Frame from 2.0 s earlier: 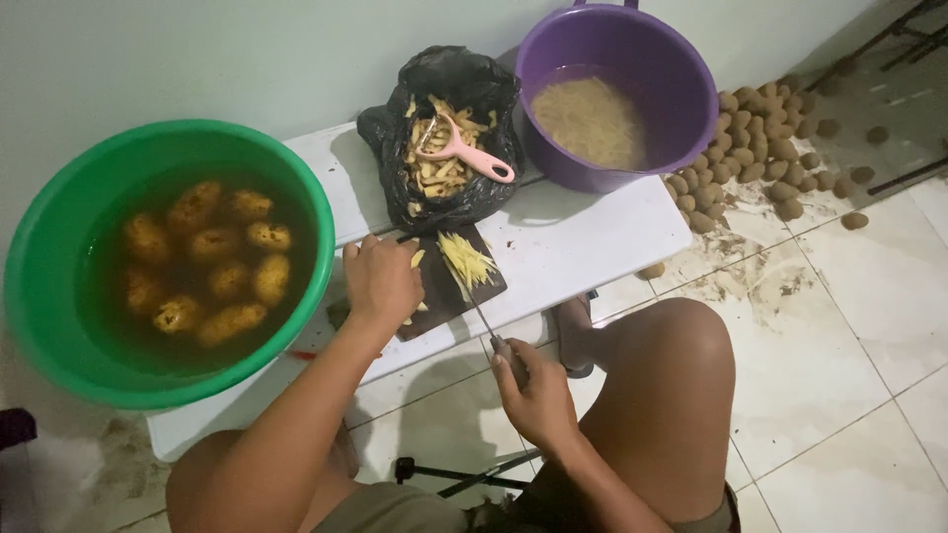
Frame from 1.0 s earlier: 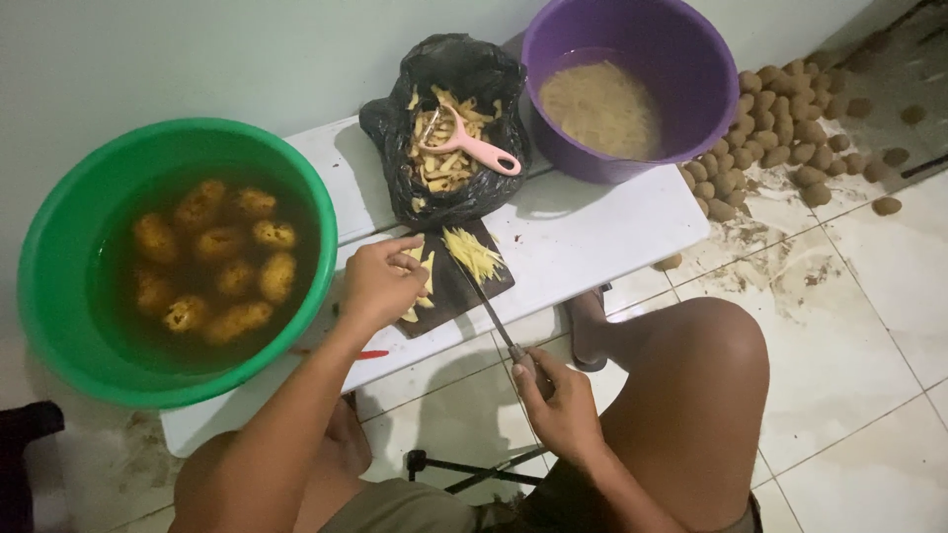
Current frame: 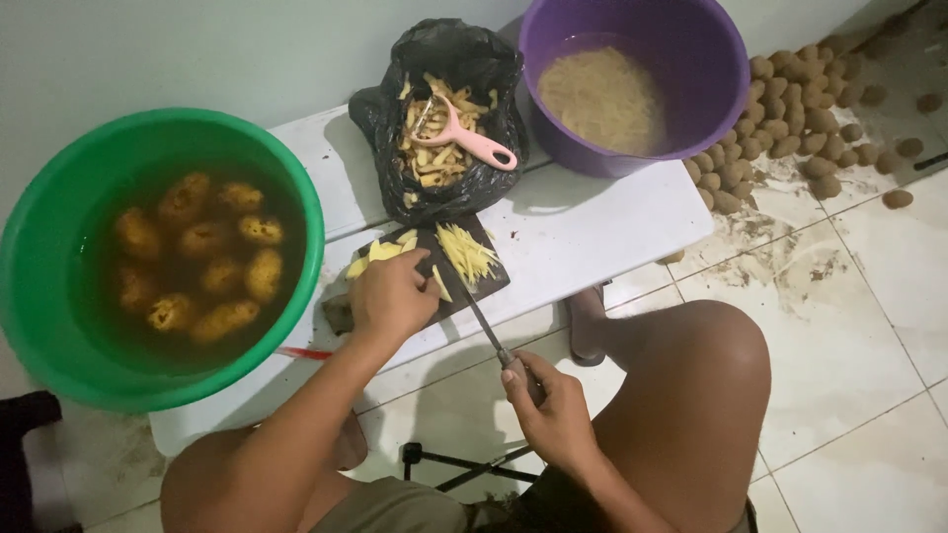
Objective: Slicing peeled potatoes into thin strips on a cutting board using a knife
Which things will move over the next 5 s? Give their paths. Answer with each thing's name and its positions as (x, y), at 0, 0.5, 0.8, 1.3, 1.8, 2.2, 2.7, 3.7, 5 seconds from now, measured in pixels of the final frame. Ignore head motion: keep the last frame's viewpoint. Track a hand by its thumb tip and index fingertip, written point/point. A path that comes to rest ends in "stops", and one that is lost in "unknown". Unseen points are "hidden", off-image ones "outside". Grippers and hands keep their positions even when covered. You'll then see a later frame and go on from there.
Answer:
kitchen knife: (489, 330) (482, 335) (474, 340) (468, 338) stops
left hand: (430, 284)/(426, 251) (428, 293)/(421, 306) (429, 292)/(422, 304) (426, 293)/(415, 311) stops
right hand: (508, 373)/(508, 360) (494, 379)/(497, 357) (484, 381)/(491, 354) (477, 380)/(480, 360) (477, 378)/(481, 358) (480, 378)/(482, 358) (476, 371)/(476, 362) (479, 378)/(479, 370) (474, 378)/(474, 370)

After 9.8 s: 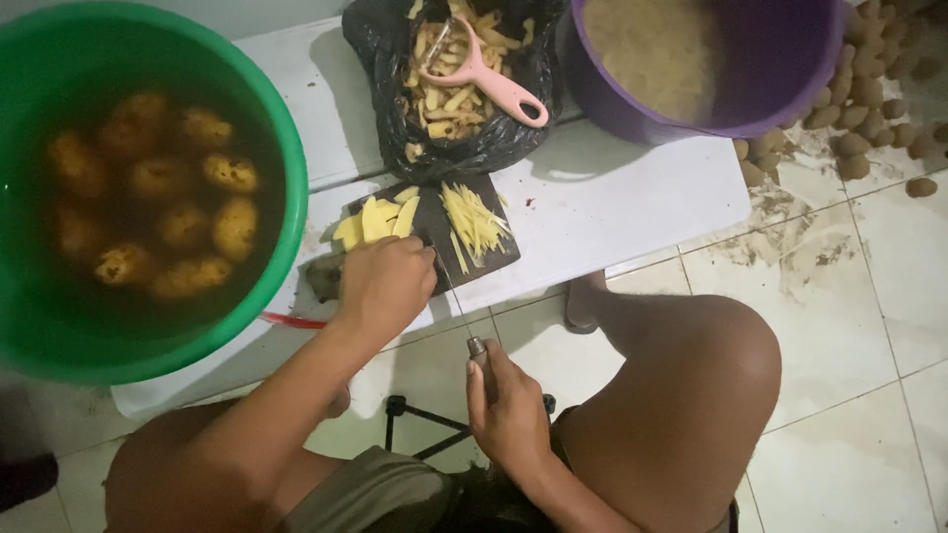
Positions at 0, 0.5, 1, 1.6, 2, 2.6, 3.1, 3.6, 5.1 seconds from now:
left hand: (422, 264)/(416, 281) (418, 263)/(411, 290) (419, 265)/(414, 285) (426, 266)/(420, 279) (425, 263)/(415, 281) (404, 272)/(407, 289) (404, 259)/(394, 281) (425, 258)/(421, 265) (416, 266)/(409, 273)

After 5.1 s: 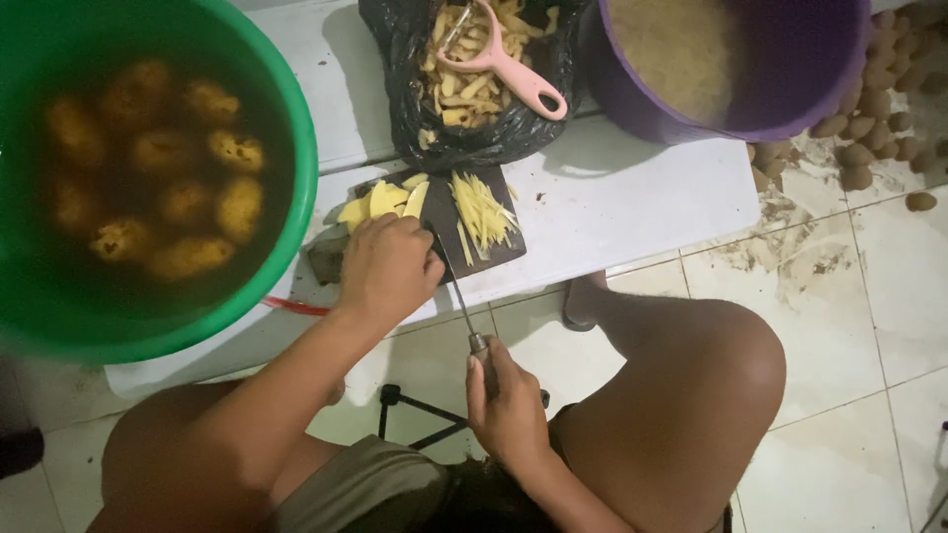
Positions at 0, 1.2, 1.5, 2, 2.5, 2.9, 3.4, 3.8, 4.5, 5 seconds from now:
kitchen knife: (467, 315) (482, 298) (499, 307) (496, 300) (512, 296) (489, 312) (523, 293) (533, 300) (563, 297) (552, 299)
small dark cutting board: (427, 230) (427, 230) (427, 230) (427, 230) (427, 230) (427, 230) (427, 230) (424, 232) (436, 239) (455, 268)
pile of thin potato strips: (483, 210) (483, 210) (482, 215) (479, 224) (481, 226) (481, 225) (481, 225) (481, 225) (494, 232) (505, 264)
pile of flat potato slices: (384, 201) (384, 201) (384, 201) (384, 201) (394, 207) (403, 213) (390, 241) (390, 241) (405, 263) (418, 300)
left hand: (423, 255)/(416, 262) (406, 278)/(448, 232) (412, 263)/(442, 203) (416, 297)/(459, 247) (403, 252)/(439, 188) (408, 233)/(415, 191) (403, 302)/(374, 200) (352, 313)/(322, 210) (383, 324)/(349, 239) (390, 357)/(366, 273)
right hand: (474, 362)/(468, 357) (496, 355)/(505, 322) (505, 353)/(514, 326) (504, 352)/(517, 322) (518, 354)/(529, 324) (500, 360)/(505, 332) (536, 351)/(538, 322) (546, 358)/(546, 328) (574, 359)/(574, 328) (572, 367)/(560, 333)

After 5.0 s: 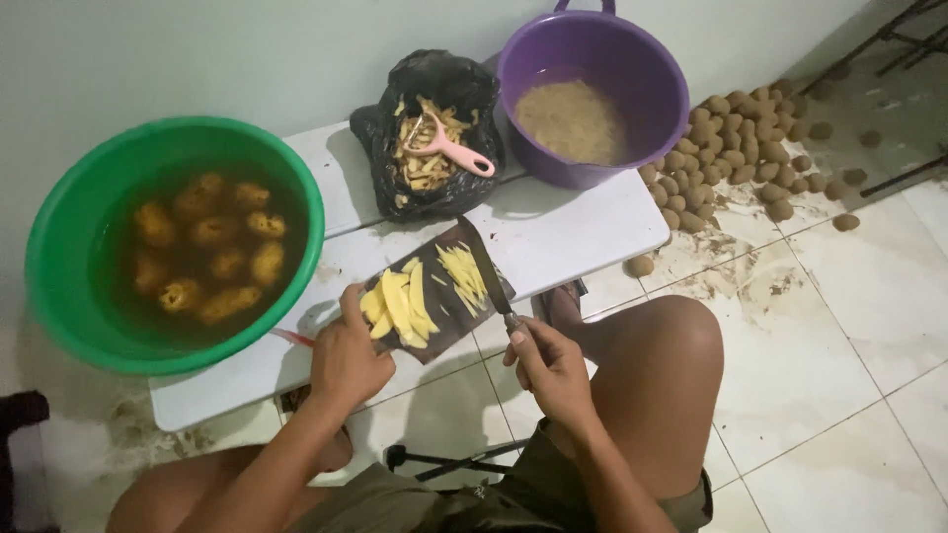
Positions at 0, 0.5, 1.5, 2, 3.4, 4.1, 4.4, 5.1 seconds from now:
kitchen knife: (496, 289) (604, 157) (616, 120) (612, 126) (630, 106) (639, 109) (606, 133) (626, 101)
small dark cutting board: (432, 296) (477, 203) (555, 94) (551, 87) (535, 93) (528, 87) stops
pile of thin potato strips: (462, 274) (531, 181) (601, 64) (597, 60) hidden hidden hidden hidden
pile of flat potato slices: (398, 303) (448, 197) (540, 73) (535, 68) (515, 76) (509, 70) stops
left hand: (381, 352)/(359, 288) (423, 260)/(407, 169) (513, 116)/(503, 51) (505, 113)/(495, 46) (489, 112)/(476, 53) (482, 109)/(469, 46) stops
right hand: (518, 336)/(508, 317) (639, 203)/(623, 191) (645, 145)/(642, 140) (641, 150)/(637, 146) (647, 134)/(650, 125) (656, 140)/(660, 131) (634, 158)/(640, 146) (644, 132)/(650, 120)

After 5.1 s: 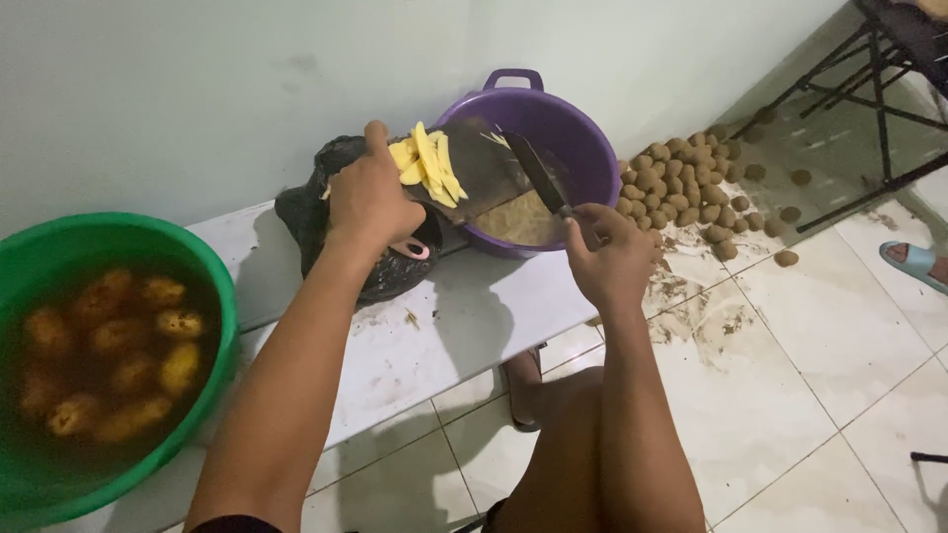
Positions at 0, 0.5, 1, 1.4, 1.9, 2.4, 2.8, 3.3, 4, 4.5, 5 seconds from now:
kitchen knife: (550, 191) (564, 190) (547, 201) (556, 187) (565, 186) (555, 196) (532, 214) (527, 216) (507, 227) stops
small dark cutting board: (459, 169) (461, 176) (434, 175) (411, 203) (353, 345) (333, 395) (347, 385) (351, 405) (352, 380) (350, 370) (349, 373)
pile of flat potato slices: (427, 164) (427, 168) (402, 165) (370, 201) (308, 359) (288, 411) (308, 397) (309, 413) (317, 385) (314, 376) (324, 357)
left hand: (395, 207)/(379, 139) (393, 213)/(381, 144) (372, 214)/(354, 139) (339, 260)/(314, 174) (287, 430)/(250, 341) (271, 479)/(234, 398) (285, 456)/(262, 383) (277, 471)/(267, 396) (283, 436)/(270, 362) (294, 429)/(269, 356) (342, 371)/(329, 356)
right hand: (569, 222)/(575, 209) (580, 219)/(586, 208) (566, 213)/(571, 207) (580, 206)/(573, 204) (583, 215)/(591, 200) (576, 224)/(582, 217) (557, 245)/(565, 226) (557, 253)/(565, 232) (537, 257)/(547, 236) stops

